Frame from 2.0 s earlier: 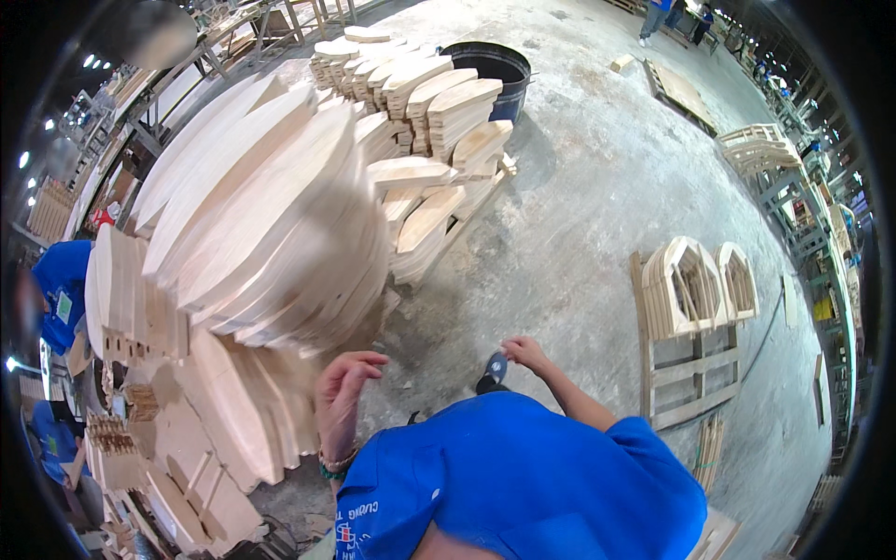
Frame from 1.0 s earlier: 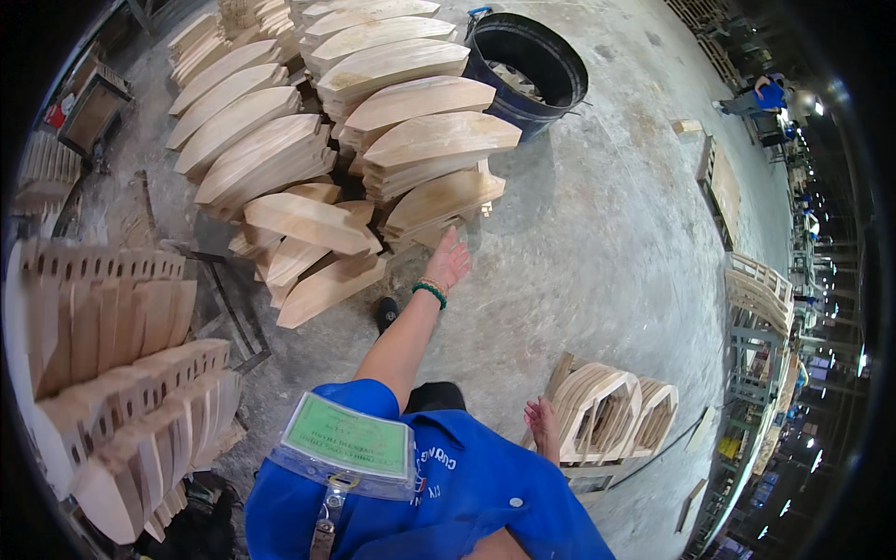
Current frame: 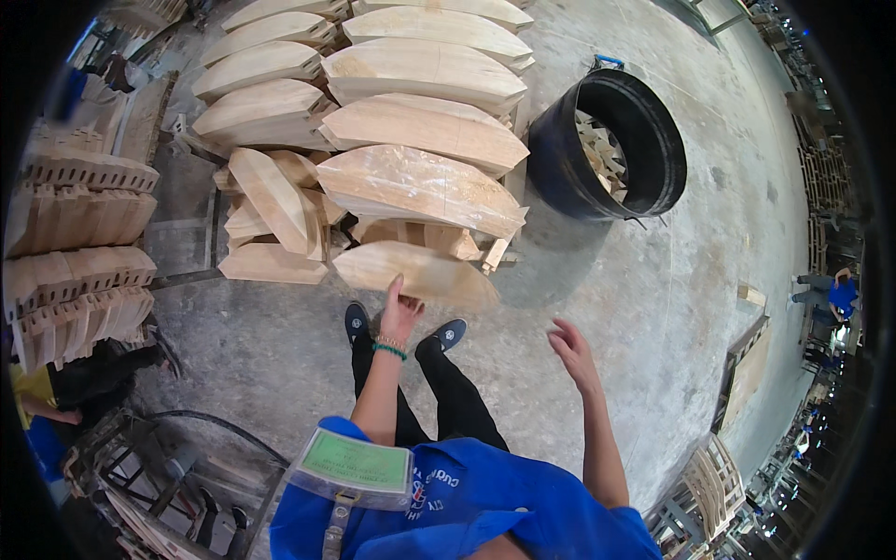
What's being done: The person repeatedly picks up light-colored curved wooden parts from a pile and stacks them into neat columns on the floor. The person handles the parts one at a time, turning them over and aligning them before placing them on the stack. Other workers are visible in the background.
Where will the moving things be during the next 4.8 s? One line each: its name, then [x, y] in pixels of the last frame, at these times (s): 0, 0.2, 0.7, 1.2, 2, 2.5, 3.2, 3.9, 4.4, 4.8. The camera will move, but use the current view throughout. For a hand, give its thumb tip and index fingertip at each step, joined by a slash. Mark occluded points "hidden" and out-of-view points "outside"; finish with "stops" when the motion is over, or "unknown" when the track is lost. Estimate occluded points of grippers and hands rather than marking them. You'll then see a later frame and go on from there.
curved wooden piece with tan grain: [416, 273] [422, 318] [503, 144] [447, 36] [448, 41] [416, 63] [458, 45] [443, 42] [470, 53] [444, 8]
curved wooden piece with knot: [416, 280] [419, 325] [485, 147] [424, 43] [401, 44] [378, 71] [357, 35] [399, 36] [393, 34] [335, 31]
pale curved wooden piece: [416, 277] [420, 322] [494, 146] [434, 38] [423, 41] [397, 67] [414, 40] [421, 36] [428, 42] [394, 15]
left hand: [397, 276]/[410, 278] [401, 316]/[413, 318] [455, 158]/[455, 146] [257, 173]/[272, 152] [399, 46]/[381, 41] [417, 86]/[385, 75] [388, 71]/[367, 48] [425, 74]/[374, 25] [405, 70]/[391, 43] [336, 67]/[324, 55]
right hand: [550, 341]/[553, 324] [490, 325]/[489, 286] [568, 183]/[559, 124] [439, 47]/outside [420, 19]/[451, 27] [421, 78]/[444, 73] [452, 46]/[480, 47] [426, 33]/[452, 38] [476, 44]/[480, 41] [449, 16]/[469, 1]

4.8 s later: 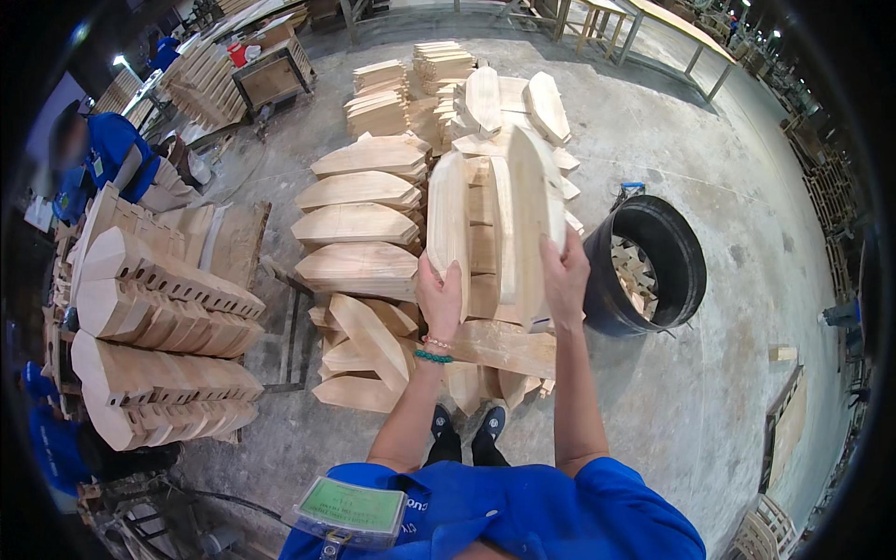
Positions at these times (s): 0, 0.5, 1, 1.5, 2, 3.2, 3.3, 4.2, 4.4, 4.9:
curved wooden piece with tan grain: [536, 221] [498, 217] [504, 223] [562, 221] [545, 229] [316, 430] [295, 452] [180, 467] [133, 409] [131, 373]
curved wooden piece with knot: [447, 224] [448, 210] [453, 212] [459, 204] [491, 219] outside outside outside [242, 557] [157, 507]
pale curved wooden piece: [501, 227] [467, 207] [471, 215] [478, 201] [506, 212] outside outside outside [237, 559] [149, 500]
left hand: [452, 260]/[437, 244] [478, 226]/[435, 207] [474, 231]/[420, 194] [483, 236]/[438, 184] [498, 256]/[471, 211] outside outside outside outside [159, 521]/[154, 508]
right hand: [544, 235]/[553, 213] [484, 221]/[480, 224] [494, 214]/[510, 179] [555, 233]/[571, 196] [548, 250]/[555, 212] [377, 453]/[334, 447] [345, 474]/[308, 461] [171, 478]/[169, 456] [125, 425]/[128, 405] [122, 400]/[119, 378]

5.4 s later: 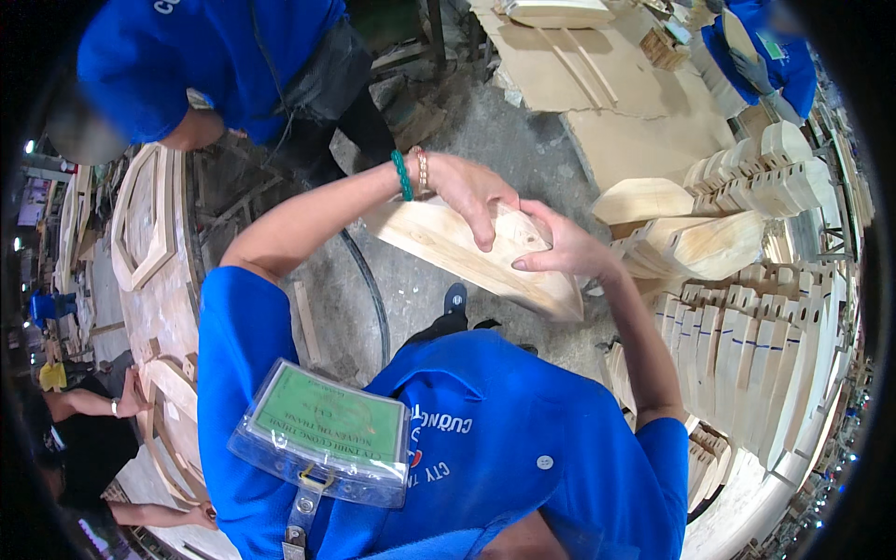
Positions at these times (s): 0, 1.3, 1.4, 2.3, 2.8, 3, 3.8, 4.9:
curved wooden piece with knot: [473, 255] [424, 183] [421, 186] [427, 404] [438, 462] [442, 480] [441, 490] [424, 458]
pale curved wooden piece: [473, 272] [500, 163] [498, 165] [517, 273] [450, 316] [457, 323] [467, 330] [474, 314]
left hand: [484, 247]/[508, 214] [382, 162]/[451, 152] [395, 162]/[459, 152] [393, 428]/[393, 388] [419, 493]/[407, 464] [422, 510]/[410, 481] [428, 519]/[412, 490] [395, 486]/[401, 438]
right hand: [525, 261]/[521, 204] [556, 175]/[525, 175] [558, 180]/[528, 181] [506, 249]/[492, 264] [431, 300]/[428, 319] [443, 302]/[434, 324] [472, 301]/[455, 321] [483, 282]/[458, 295]

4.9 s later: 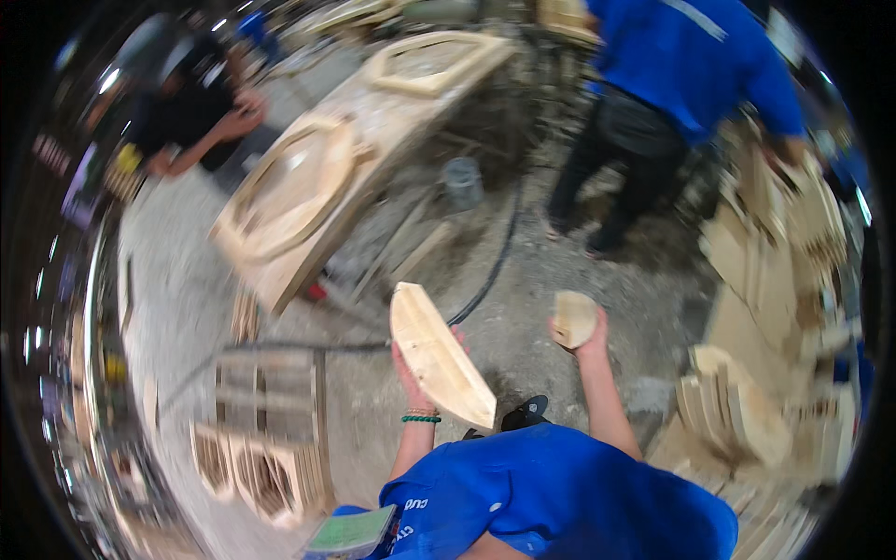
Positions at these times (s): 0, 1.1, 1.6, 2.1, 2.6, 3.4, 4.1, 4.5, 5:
curved wooden piece with knot: [441, 354] [559, 280] [640, 249] hidden hidden [746, 320] [727, 379] [726, 385] [762, 360]
pale curved wooden piece: [573, 319] [587, 271] [707, 300] [732, 523] [564, 530] [646, 495] [584, 478] [676, 448] [759, 423]
left hand: [397, 344]/[446, 325] [587, 235]/[601, 253] [652, 196]/[674, 245] unknown
right hand: [600, 304]/[578, 296] [600, 257]/[606, 260] [719, 347]/[707, 315] [663, 545]/[684, 534] [509, 472]/[554, 501] [620, 472]/[640, 501] [557, 453]/[577, 487] [664, 447]/[662, 453] [751, 443]/[740, 459]

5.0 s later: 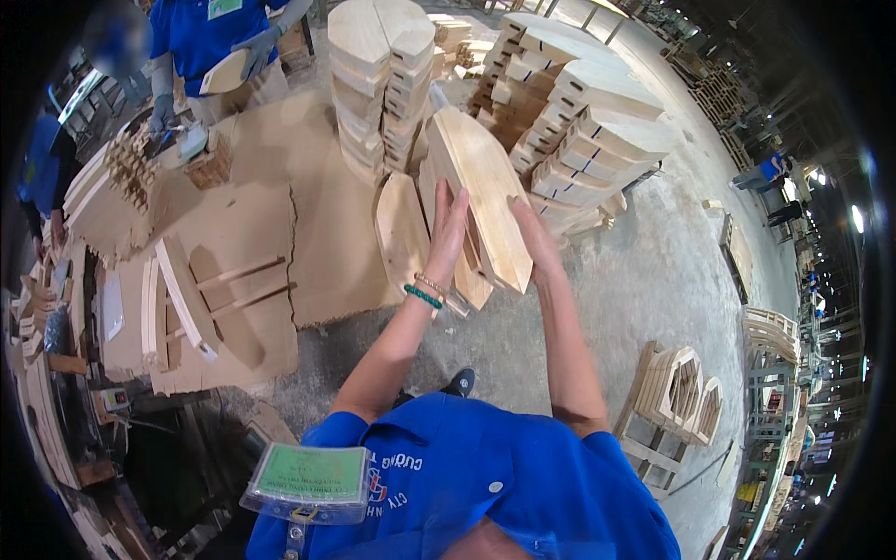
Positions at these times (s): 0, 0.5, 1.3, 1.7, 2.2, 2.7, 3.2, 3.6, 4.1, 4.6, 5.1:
left hand: [462, 189]/[442, 178] [457, 191]/[443, 179] [557, 225]/[550, 217] [675, 301]/[667, 288] [724, 342]/[721, 332] [741, 302]/[739, 299] [740, 293]/[737, 293] [741, 279]/[739, 277] [704, 227]/[703, 236] [674, 199]/[671, 204] [640, 159]/[635, 167]
right hand: [521, 201]/[515, 193] [501, 207]/[499, 200] [532, 298]/[522, 292] [541, 483]/[534, 481] [487, 490]/[482, 484] [555, 450]/[552, 447] [568, 447]/[563, 443] [638, 434]/[631, 436] [681, 328]/[675, 331] [664, 220]/[660, 223] [647, 155]/[640, 159]

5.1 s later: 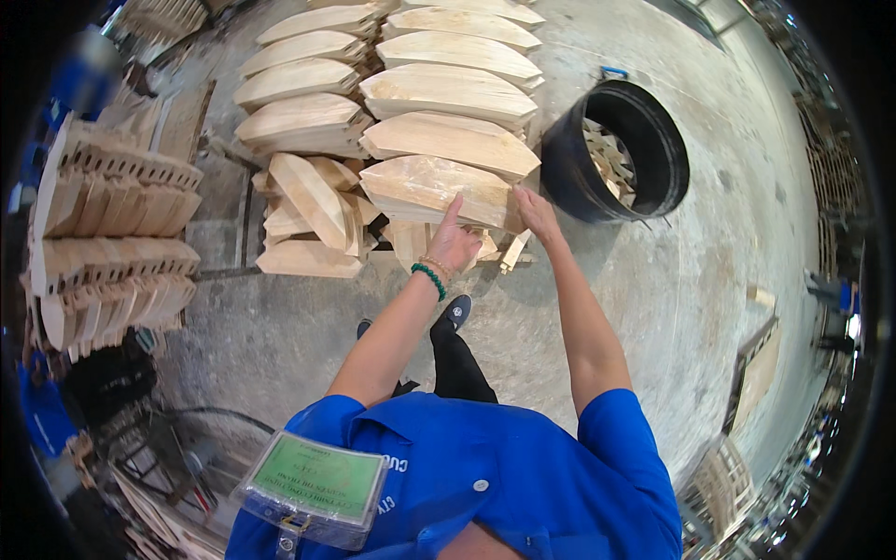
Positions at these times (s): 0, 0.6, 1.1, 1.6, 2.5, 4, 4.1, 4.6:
bunch of white-streaked curved wooden pieces: [442, 193] [449, 202] [507, 46] [462, 43] [491, 25] [462, 105] [473, 112] [464, 110]
left hand: [456, 194]/[475, 204] [468, 214]/[465, 214] [497, 121]/[462, 101] [318, 262]/[321, 250] [300, 241]/[308, 232] [421, 143]/[450, 153] [436, 145]/[467, 155] [443, 141]/[463, 150]
right hand: [518, 184]/[517, 187] [504, 195]/[489, 208] [545, 67]/[545, 52] [477, 83]/[497, 36] [512, 32]/[532, 6] [504, 115]/[507, 112] [495, 120]/[509, 114] [480, 124]/[537, 103]

